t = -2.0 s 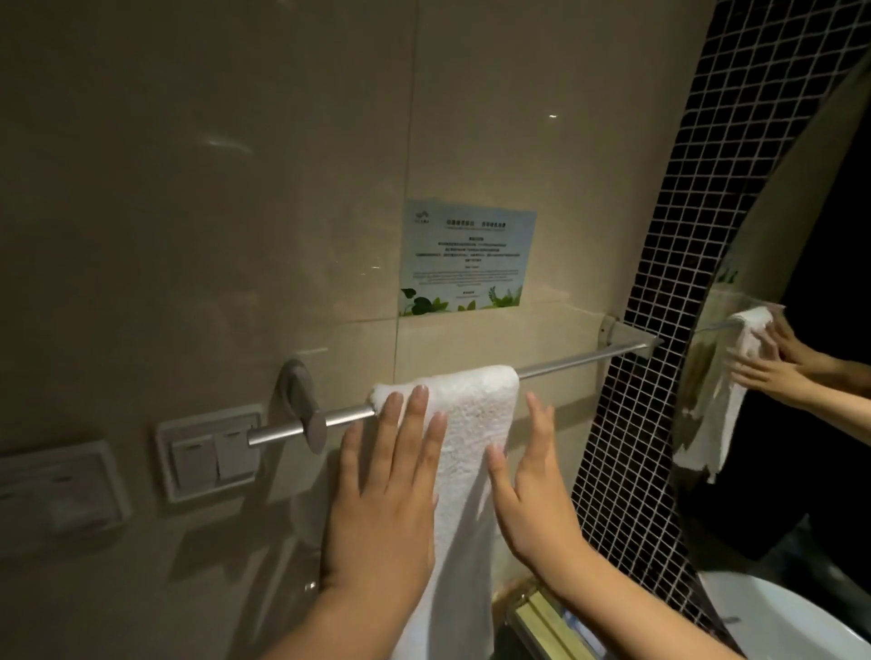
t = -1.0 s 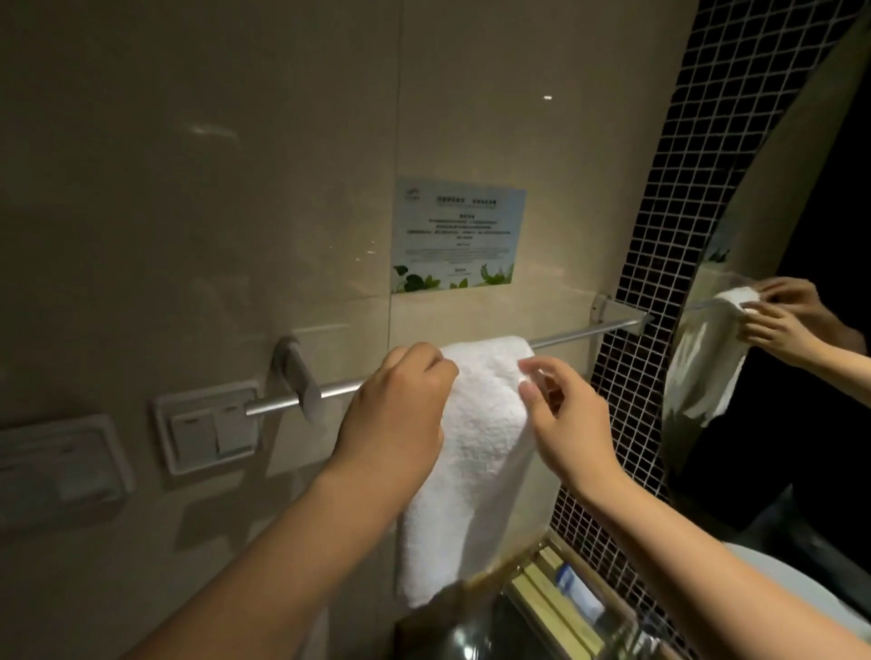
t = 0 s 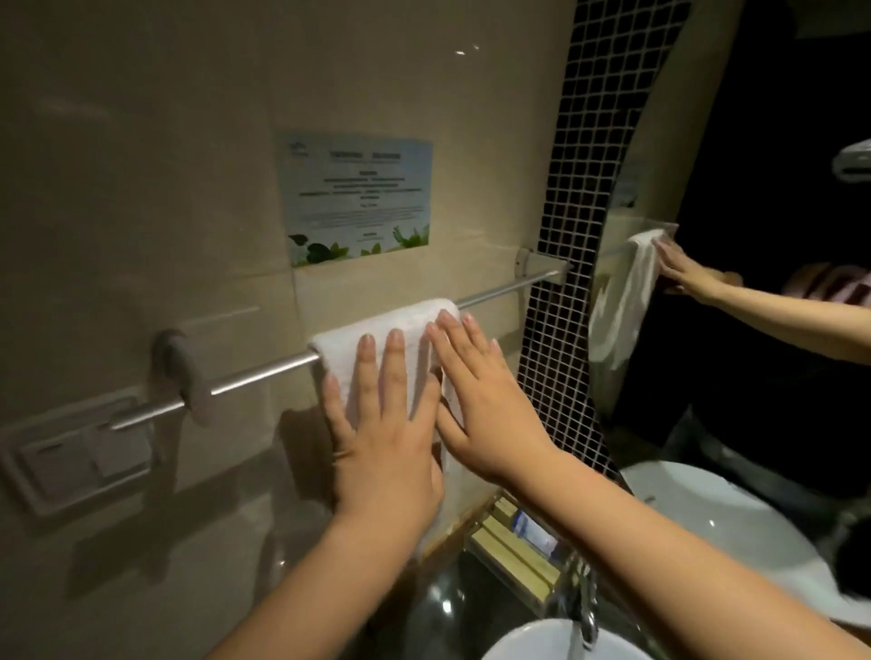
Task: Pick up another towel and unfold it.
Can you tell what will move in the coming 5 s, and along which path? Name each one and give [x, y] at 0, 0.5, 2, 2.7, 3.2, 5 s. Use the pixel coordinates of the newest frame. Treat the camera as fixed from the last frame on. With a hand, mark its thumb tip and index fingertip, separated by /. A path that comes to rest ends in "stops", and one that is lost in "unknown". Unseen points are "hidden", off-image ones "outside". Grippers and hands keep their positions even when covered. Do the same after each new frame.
white terry towel: [401, 415] [500, 356] stops
left hand: [441, 437]/[440, 347] outside outside outside outside unknown
right hand: [432, 393]/[435, 322] outside outside outside outside outside

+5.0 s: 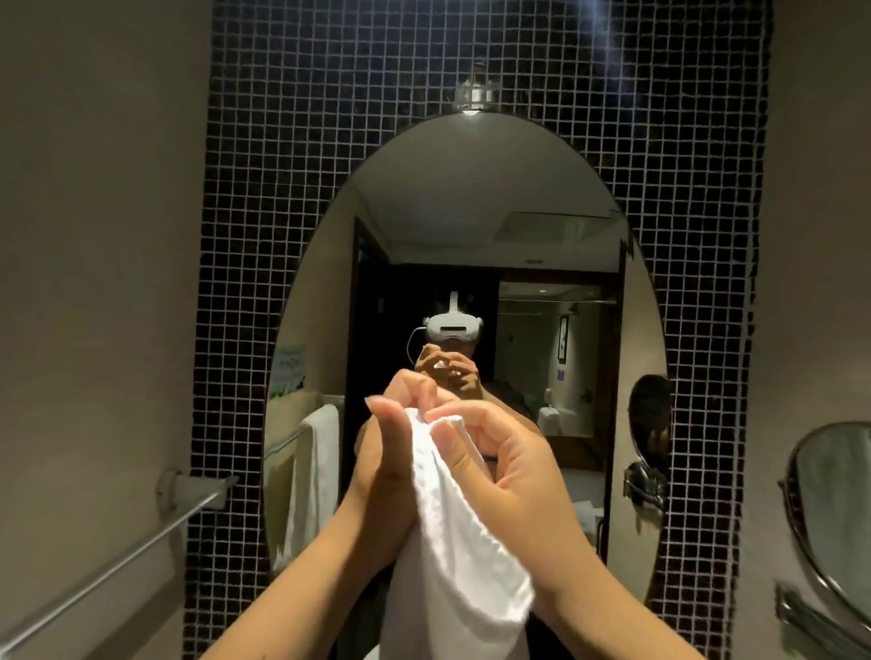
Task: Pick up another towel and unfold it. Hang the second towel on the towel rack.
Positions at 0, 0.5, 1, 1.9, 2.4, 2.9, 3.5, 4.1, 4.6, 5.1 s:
white terry towel: [449, 572] [416, 569] [445, 567] [434, 604] [367, 648] [258, 602] [77, 581] outside outside outside
right hand: [433, 427]/[419, 422] [432, 439]/[416, 401] [470, 433]/[463, 440] [498, 386]/[499, 376] [443, 386]/[454, 387] [336, 377]/[322, 393] [1, 550]/[74, 422] [64, 568]/[57, 575] [50, 564]/[87, 597] [66, 551]/[70, 573]

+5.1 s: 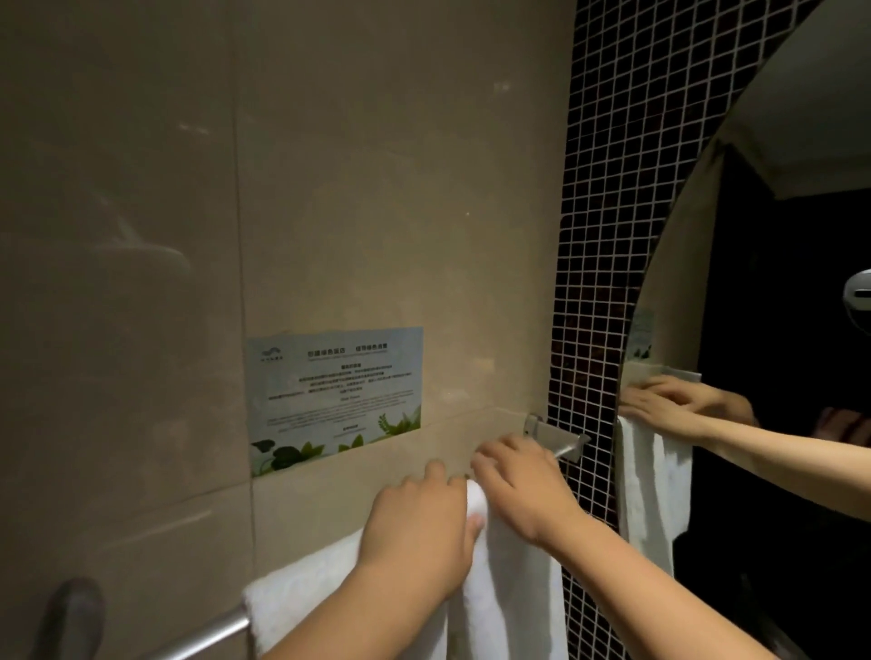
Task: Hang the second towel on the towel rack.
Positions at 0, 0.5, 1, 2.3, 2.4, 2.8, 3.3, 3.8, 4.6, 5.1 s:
white terry towel: [510, 585] [512, 566] [508, 562] [481, 610] [479, 610] [511, 616] [485, 634] outside [493, 654] [495, 644]
left hand: [484, 506]/[462, 483] [465, 563]/[474, 535] [484, 539]/[472, 489] [435, 580]/[421, 495] [440, 586]/[425, 498] [453, 590]/[431, 494] [453, 545]/[423, 486] [455, 560]/[436, 515] [453, 576]/[423, 493] [436, 580]/[406, 528]
right hand: [478, 457]/[477, 474] [540, 497]/[546, 465] [508, 513]/[527, 460] [495, 502]/[495, 460] [493, 497]/[493, 460] [479, 472]/[473, 474] [494, 499]/[482, 487] [481, 525]/[467, 483] [460, 523]/[457, 475] [471, 525]/[458, 486]

